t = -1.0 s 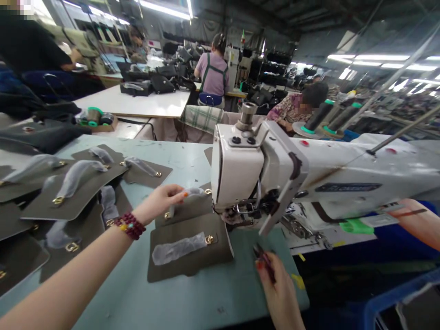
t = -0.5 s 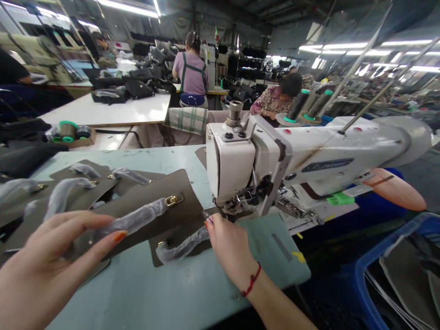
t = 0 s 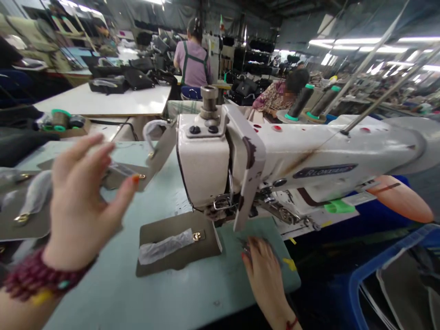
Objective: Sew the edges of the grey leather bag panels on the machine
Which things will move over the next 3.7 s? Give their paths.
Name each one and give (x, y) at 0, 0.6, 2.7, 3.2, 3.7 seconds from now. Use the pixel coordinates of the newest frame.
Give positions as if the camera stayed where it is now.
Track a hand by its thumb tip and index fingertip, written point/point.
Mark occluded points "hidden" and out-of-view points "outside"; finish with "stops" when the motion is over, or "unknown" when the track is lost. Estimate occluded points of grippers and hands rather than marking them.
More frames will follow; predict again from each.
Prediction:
grey leather panel with wrapped handle: (177, 243) (158, 253) (152, 240) (155, 234) (174, 220)
left hand: (142, 202)/(140, 189) (194, 241)/(199, 218) (200, 225)/(194, 223) (200, 214)/(197, 214) (183, 241)/(184, 229)
right hand: (247, 252)/(245, 242) (212, 235)/(207, 252) (209, 236)/(200, 249) (209, 225)/(203, 240) (208, 217)/(205, 244)

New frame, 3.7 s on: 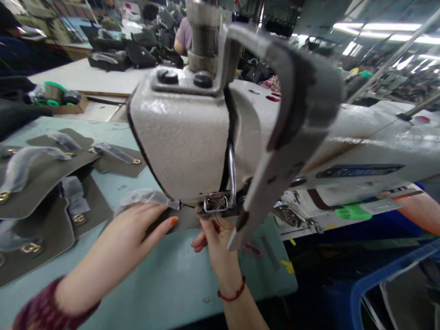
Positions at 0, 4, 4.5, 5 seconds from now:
grey leather panel with wrapped handle: (165, 213) (147, 264) (203, 287) (195, 296)
right hand: (202, 213)/(197, 242) (191, 216)/(185, 238) (203, 220)/(215, 240) (204, 259)/(201, 278)

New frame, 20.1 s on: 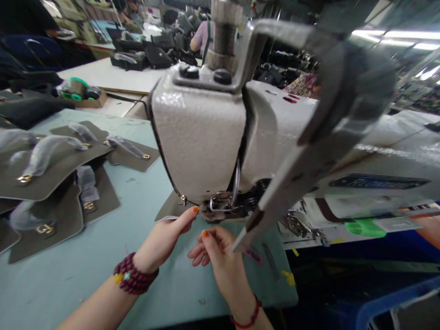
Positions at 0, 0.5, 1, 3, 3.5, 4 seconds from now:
grey leather panel with wrapped handle: hidden (173, 203) (168, 228) (149, 223) (153, 219) (157, 215)
right hand: (204, 228)/(200, 242) (203, 234)/(199, 249) (217, 230)/(214, 244) (207, 216)/(195, 239) (205, 208)/(191, 224) (207, 224)/(194, 240)

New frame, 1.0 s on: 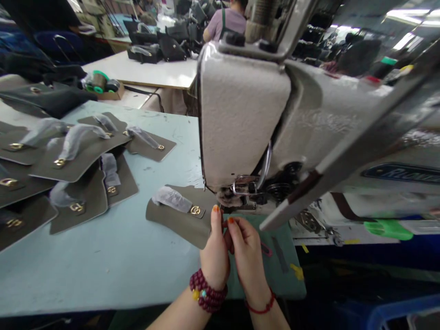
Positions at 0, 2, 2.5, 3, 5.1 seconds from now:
grey leather panel with wrapped handle: (182, 214) (166, 207) (170, 204) (173, 201) (182, 220)
right hand: (230, 219)/(226, 232) (220, 205)/(208, 225) (218, 198)/(205, 212) (220, 212)/(207, 227) unknown

